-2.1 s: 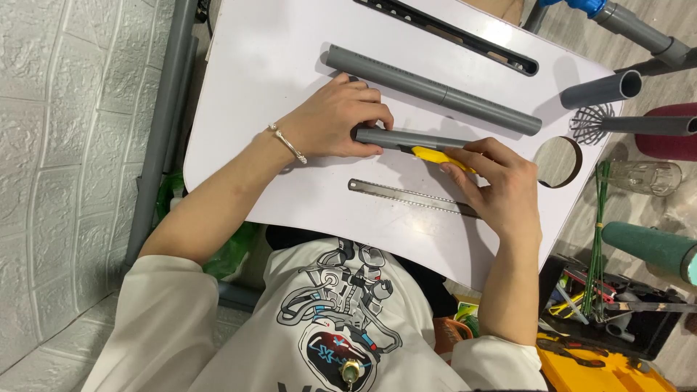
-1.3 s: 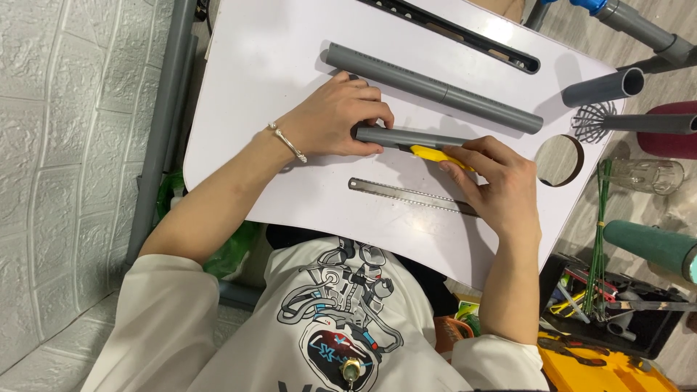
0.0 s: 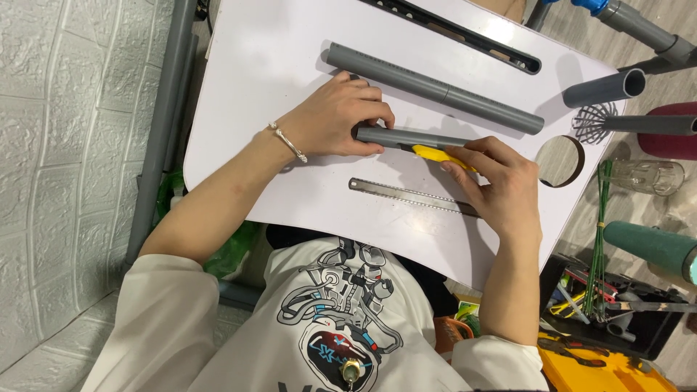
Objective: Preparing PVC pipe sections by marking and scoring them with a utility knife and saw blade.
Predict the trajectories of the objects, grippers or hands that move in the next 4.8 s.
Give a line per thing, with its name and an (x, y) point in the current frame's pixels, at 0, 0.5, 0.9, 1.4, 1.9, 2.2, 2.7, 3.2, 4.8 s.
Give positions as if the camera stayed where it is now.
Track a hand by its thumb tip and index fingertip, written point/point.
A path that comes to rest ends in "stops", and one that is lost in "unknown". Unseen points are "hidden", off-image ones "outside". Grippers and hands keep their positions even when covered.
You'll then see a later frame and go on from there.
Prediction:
yellow utility knife: (441, 156) (441, 156) (444, 156) (446, 156) (447, 157) (443, 156) (445, 157) (456, 157) (464, 142)
right hand: (443, 164)/(452, 149) (443, 164)/(452, 150) (445, 164)/(454, 149) (449, 164)/(457, 149) (449, 164)/(458, 149) (445, 165)/(452, 149) (448, 165)/(455, 149) (454, 155)/(458, 148) (465, 146)/(472, 132)

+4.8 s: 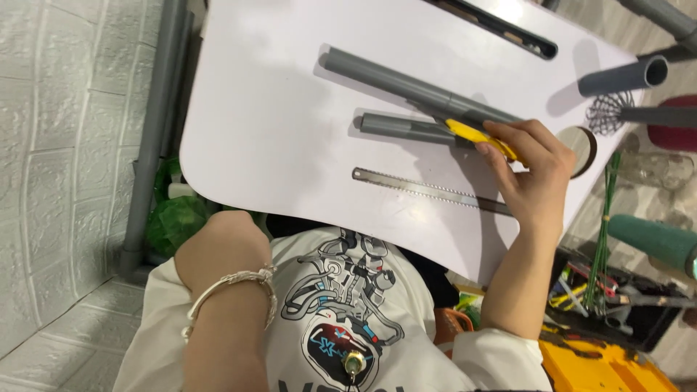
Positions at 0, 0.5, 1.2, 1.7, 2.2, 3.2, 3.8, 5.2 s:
notched grey PVC pipe: (419, 131) (419, 131) (419, 131) (436, 132) (495, 122) outside outside outside
yellow utility knife: (477, 137) (477, 135) (484, 141) (494, 138) (647, 132) (588, 208) outside (613, 179)
right hand: (478, 142)/(486, 127) (475, 144)/(487, 125) (475, 148)/(490, 125) (494, 138)/(496, 122) (641, 152)/(643, 107) (557, 208)/(639, 184) outside (580, 203)/outside

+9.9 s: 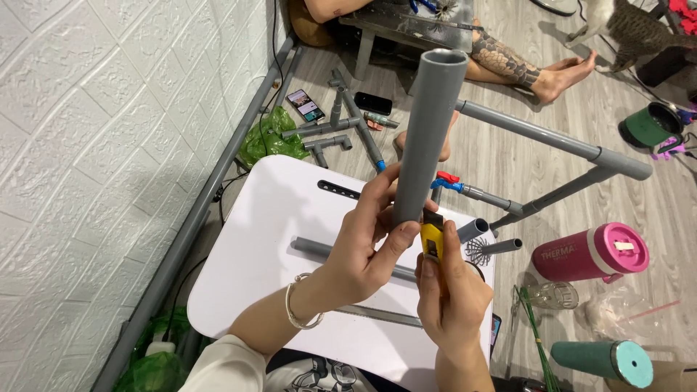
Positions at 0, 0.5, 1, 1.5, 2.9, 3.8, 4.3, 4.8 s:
notched grey PVC pipe: (425, 139) (420, 139) (403, 117) (339, 129) (312, 319) (320, 317) (327, 287) (339, 246)
yellow utility knife: (432, 242) (428, 239) (421, 215) (472, 226) (486, 321) (496, 314) (484, 322) (497, 291)
long grey PVC pipe with scored ring: (321, 249) (321, 249) (321, 249) (321, 249) (360, 329) (364, 331) (368, 308) (374, 258)
left hand: (416, 228)/(410, 164) (414, 222)/(407, 160) (402, 199)/(386, 136) (345, 198)/(333, 154) (287, 335)/(307, 307) (291, 329)/(309, 304) (298, 296)/(315, 276) (318, 261)/(328, 242)
right hand: (430, 261)/(450, 224) (425, 262)/(444, 221) (422, 238)/(436, 196) (454, 234)/(481, 197) (478, 325)/(493, 314) (487, 323)/(501, 307) (471, 328)/(482, 333) (483, 294)/(488, 298)

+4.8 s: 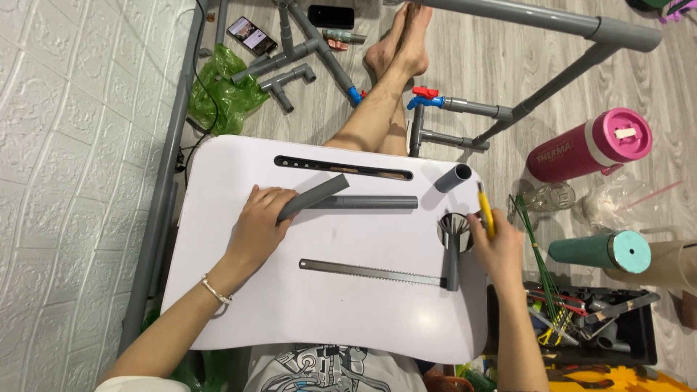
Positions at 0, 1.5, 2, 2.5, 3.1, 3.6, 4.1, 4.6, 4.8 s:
notched grey PVC pipe: (311, 197) (414, 170) (406, 177) (403, 176) (369, 167) (349, 173) (291, 193) (296, 199) (293, 203)
yellow utility knife: (486, 212) hidden hidden hidden (433, 187) (441, 183) (384, 208) (371, 209) (370, 211)
left hand: (292, 217)/(299, 195) (369, 205)/(366, 160) (366, 212)/(357, 172) (361, 210)/(352, 175) (342, 204)/(331, 164) (340, 210)/(314, 175) (241, 171)/(225, 168) (265, 188)/(243, 187) (261, 194)/(250, 194)
right hand: (472, 218)/(478, 221) (488, 357)/(471, 349) (511, 321)/(506, 309) (593, 359)/(604, 346) (422, 190)/(430, 168) (424, 184)/(447, 134) (390, 220)/(384, 177) (378, 206)/(377, 179) (375, 207)/(376, 183)

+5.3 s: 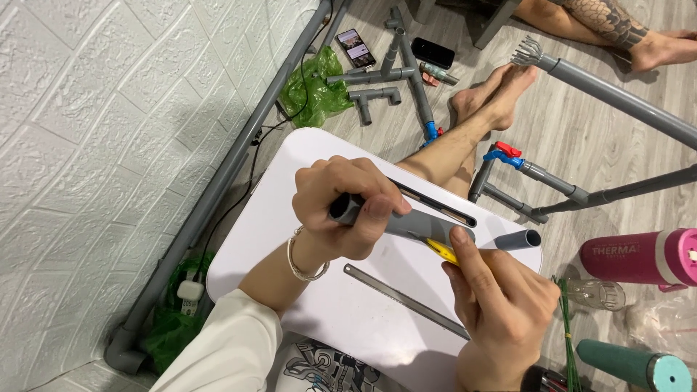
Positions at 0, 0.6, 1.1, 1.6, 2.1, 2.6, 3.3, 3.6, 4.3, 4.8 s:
notched grey PVC pipe: (405, 222) (404, 222) (400, 221) (402, 224) (402, 221) (406, 223) (400, 215) (405, 217) (398, 211) (383, 207)
left hand: (395, 203)/(379, 201) (395, 199)/(381, 203) (386, 194)/(375, 195) (395, 202)/(382, 203) (389, 194)/(375, 196) (400, 198)/(386, 200) (373, 179)/(365, 183) (393, 187)/(381, 190) (347, 160)/(348, 164) (329, 146)/(322, 149)
right hand: (448, 249)/(459, 227) (446, 248)/(457, 226) (447, 249)/(459, 228) (446, 247)/(458, 229) (447, 247)/(456, 228) (447, 245)/(458, 230) (454, 244)/(457, 226) (454, 240)/(456, 226) (439, 238)/(441, 219) (429, 230)/(438, 210)

